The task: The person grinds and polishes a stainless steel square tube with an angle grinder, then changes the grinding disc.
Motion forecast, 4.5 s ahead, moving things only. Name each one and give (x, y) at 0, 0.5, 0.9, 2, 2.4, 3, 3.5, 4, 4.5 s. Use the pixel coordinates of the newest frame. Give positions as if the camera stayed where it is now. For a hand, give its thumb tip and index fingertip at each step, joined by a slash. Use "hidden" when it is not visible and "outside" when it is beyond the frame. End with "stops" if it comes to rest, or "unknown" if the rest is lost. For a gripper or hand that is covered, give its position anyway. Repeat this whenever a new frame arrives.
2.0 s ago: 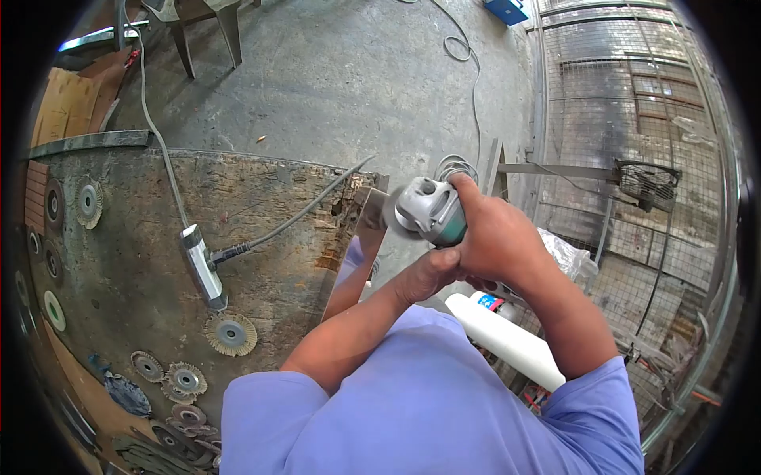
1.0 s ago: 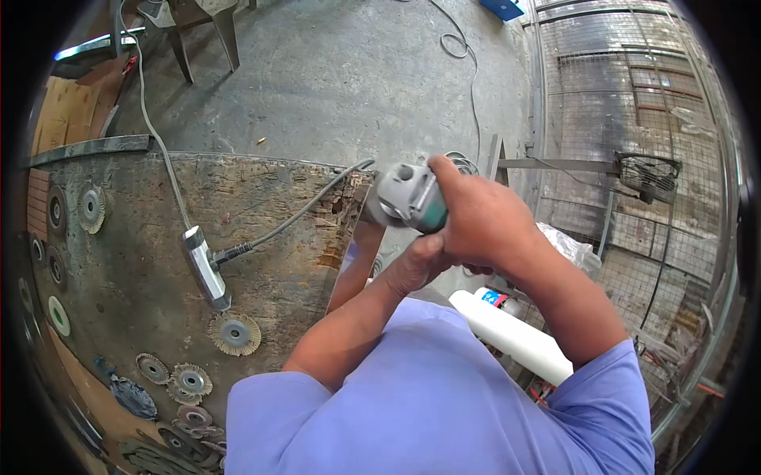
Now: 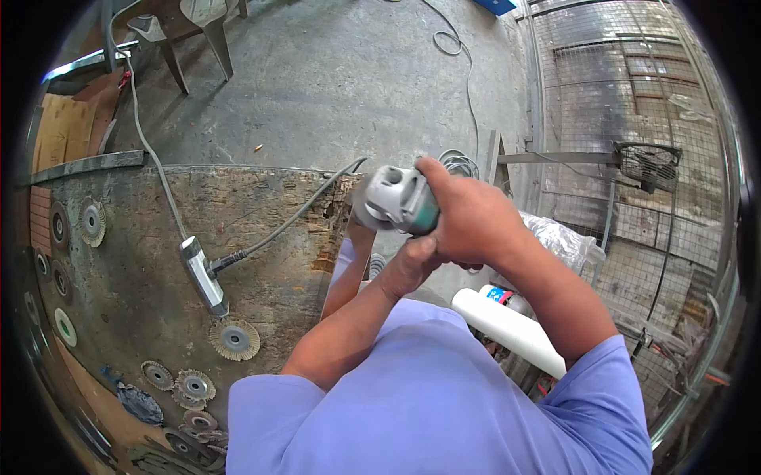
green and silver angle grinder: (411, 205) (416, 208) (446, 230) (506, 269) (516, 290) (480, 247) (443, 224) (420, 212) (411, 209)
stainless steel square tube: (350, 259) (350, 259) (350, 259) (368, 245) (341, 246) (349, 263) stops
left hand: (431, 241)/(473, 234) (435, 245)/(477, 244) (467, 266)/(487, 269) (420, 286)/(394, 262) (365, 285)/(336, 264) (478, 281)/(478, 280) (463, 262)/(484, 253) (444, 253)/(471, 223) (437, 244)/(470, 215)
right hand: (433, 233)/(429, 170) (435, 244)/(439, 175) (453, 262)/(461, 196) (499, 275)/(514, 242) (516, 293)/(523, 264) (469, 273)/(491, 215) (443, 259)/(458, 190) (436, 239)/(434, 177) (434, 238)/(429, 173)

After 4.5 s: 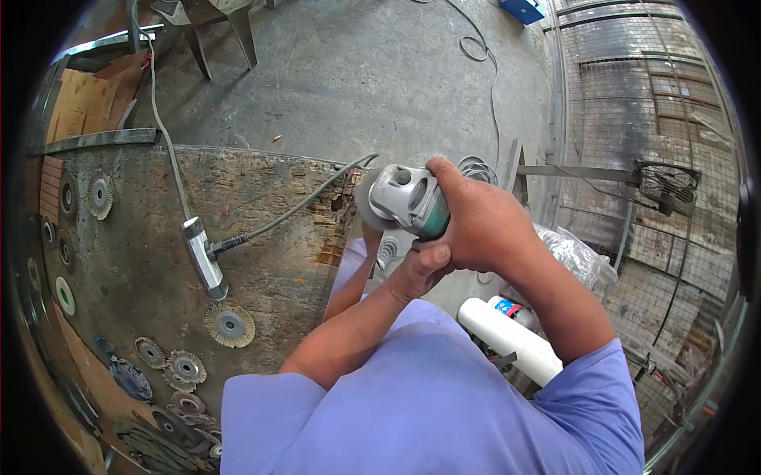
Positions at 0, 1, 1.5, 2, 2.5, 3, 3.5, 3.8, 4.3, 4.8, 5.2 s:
green and silver angle grinder: (421, 207) (432, 220) (415, 212) (419, 214) (425, 216) (407, 208) (454, 224) (414, 205) (429, 214) (492, 254) (494, 278)
left hand: (444, 245)/(483, 219) (457, 266)/(494, 240) (442, 261)/(483, 228) (439, 263)/(487, 227) (445, 261)/(498, 231) (432, 254)/(485, 222) (473, 265)/(500, 262) (446, 249)/(481, 237) (453, 257)/(485, 242) (481, 299)/(472, 280) (363, 274)/(341, 240)
right hand: (442, 239)/(443, 170) (446, 258)/(455, 183) (442, 241)/(439, 178) (445, 246)/(443, 181) (450, 237)/(448, 179) (439, 232)/(438, 173) (461, 259)/(475, 193) (436, 241)/(439, 177) (445, 245)/(450, 182) (481, 270)/(506, 230) (489, 281)/(500, 255)

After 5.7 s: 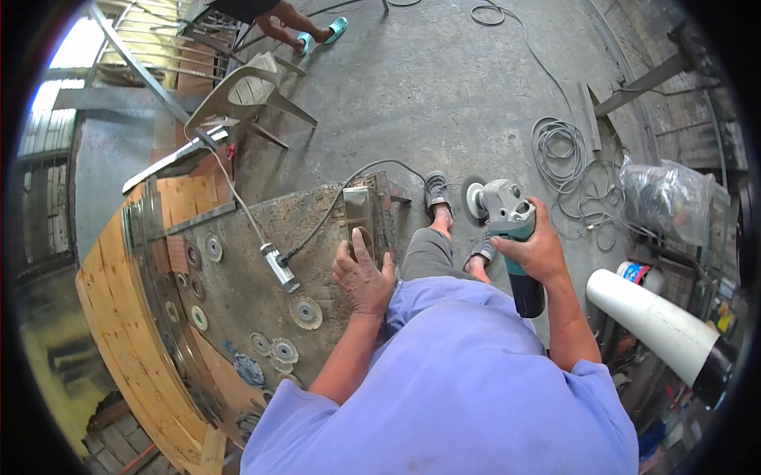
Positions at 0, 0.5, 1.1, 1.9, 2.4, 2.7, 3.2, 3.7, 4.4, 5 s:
green and silver angle grinder: (514, 228) (414, 192) (383, 188) (355, 191) (363, 191) (387, 188) (365, 194) (350, 196) (395, 189) (366, 192)
left hand: (380, 258)/(351, 233) (421, 219)/(465, 209) (385, 211)/(437, 179) (357, 216)/(411, 172) (364, 218)/(425, 174) (388, 202)/(445, 178) (364, 221)/(423, 174) (346, 223)/(403, 169) (393, 210)/(466, 194) (360, 218)/(426, 176)
right hand: (494, 243)/(524, 200) (409, 222)/(418, 157) (394, 219)/(385, 153) (370, 201)/(356, 157) (376, 203)/(363, 157) (400, 206)/(394, 153) (378, 205)/(361, 158) (367, 212)/(352, 161) (409, 208)/(401, 156) (377, 203)/(366, 161)

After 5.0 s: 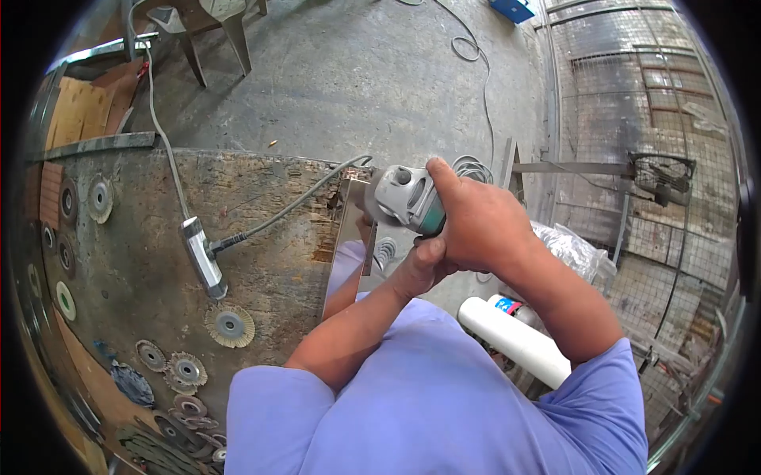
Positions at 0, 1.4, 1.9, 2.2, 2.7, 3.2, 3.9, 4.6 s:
green and silver angle grinder: (417, 204) (505, 241) (504, 270) (505, 268) (442, 219) (416, 200) (399, 197) (406, 202)
stainless steel square tube: (348, 251) (348, 251) (339, 238) (338, 244) stops
left hand: (433, 242)/(472, 209) (477, 287)/(463, 254) (362, 284)/(323, 249) (356, 283)/(341, 251) (462, 253)/(482, 240) (449, 244)/(467, 205) (433, 242)/(452, 188) (432, 245)/(461, 200)
right hand: (435, 224)/(437, 170) (489, 257)/(515, 214) (495, 282)/(510, 245) (496, 283)/(513, 242) (449, 246)/(463, 181) (434, 233)/(427, 159) (427, 234)/(420, 158) (430, 226)/(422, 163)

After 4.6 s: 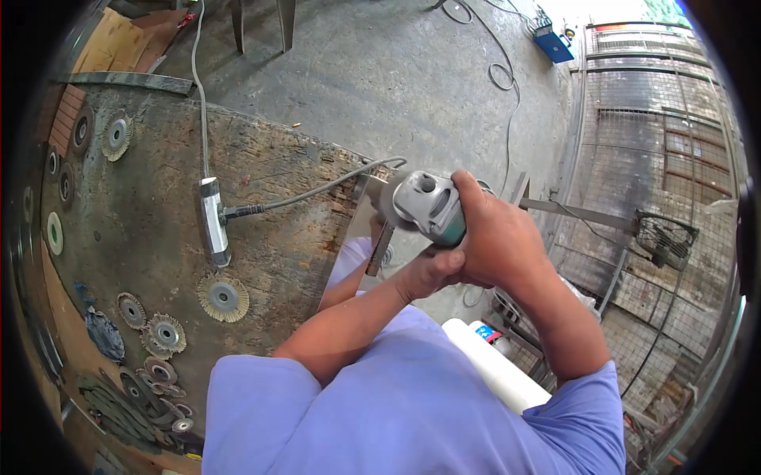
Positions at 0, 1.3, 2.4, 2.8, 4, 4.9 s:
green and silver angle grinder: (436, 213) (509, 137) (430, 106) (427, 100) (425, 99) (437, 112)
stainless steel square tube: (354, 243) (372, 203) (374, 205) (373, 208) (366, 213) (360, 202)
left hand: (456, 259)/(483, 223) (385, 237)/(362, 216) (385, 220)/(364, 183) (383, 218)/(364, 183) (383, 220)/(361, 185) (388, 209)/(363, 181)
right hand: (454, 241)/(460, 180) (517, 151)/(495, 118) (451, 116)/(419, 98) (451, 115)/(429, 91) (449, 114)/(424, 90) (452, 127)/(434, 105)

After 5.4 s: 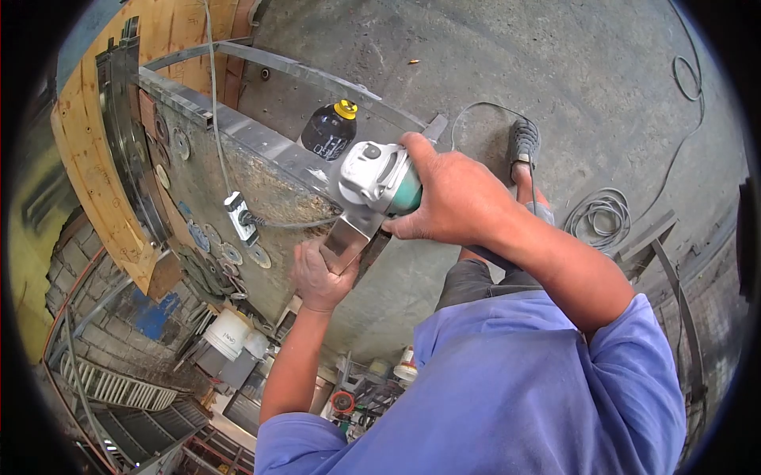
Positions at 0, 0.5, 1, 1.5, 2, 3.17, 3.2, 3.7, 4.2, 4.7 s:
green and silver angle grinder: (392, 185) (389, 182) (427, 171) (409, 179) (391, 176) (558, 359) (551, 371) (435, 396) (316, 430) (210, 318)
stainless steel square tube: (346, 240) (346, 242) (339, 229) (345, 237) (346, 239) (301, 304) stops
left hand: (359, 255)/(321, 237) (358, 255)/(322, 239) (344, 261)/(318, 234) (356, 258)/(322, 231) (357, 257)/(323, 230) (256, 230)/(250, 216) (253, 225)/(248, 213) (254, 208)/(245, 203) (282, 331)/(255, 292) (334, 381)/(315, 330)
right hand: (400, 225)/(416, 161) (394, 222)/(407, 148) (429, 205)/(448, 146) (411, 217)/(430, 159) (401, 213)/(414, 149) (512, 374)/(623, 284) (504, 388)/(616, 303) (399, 405)/(471, 369) (297, 444)/(313, 413) (247, 338)/(207, 319)

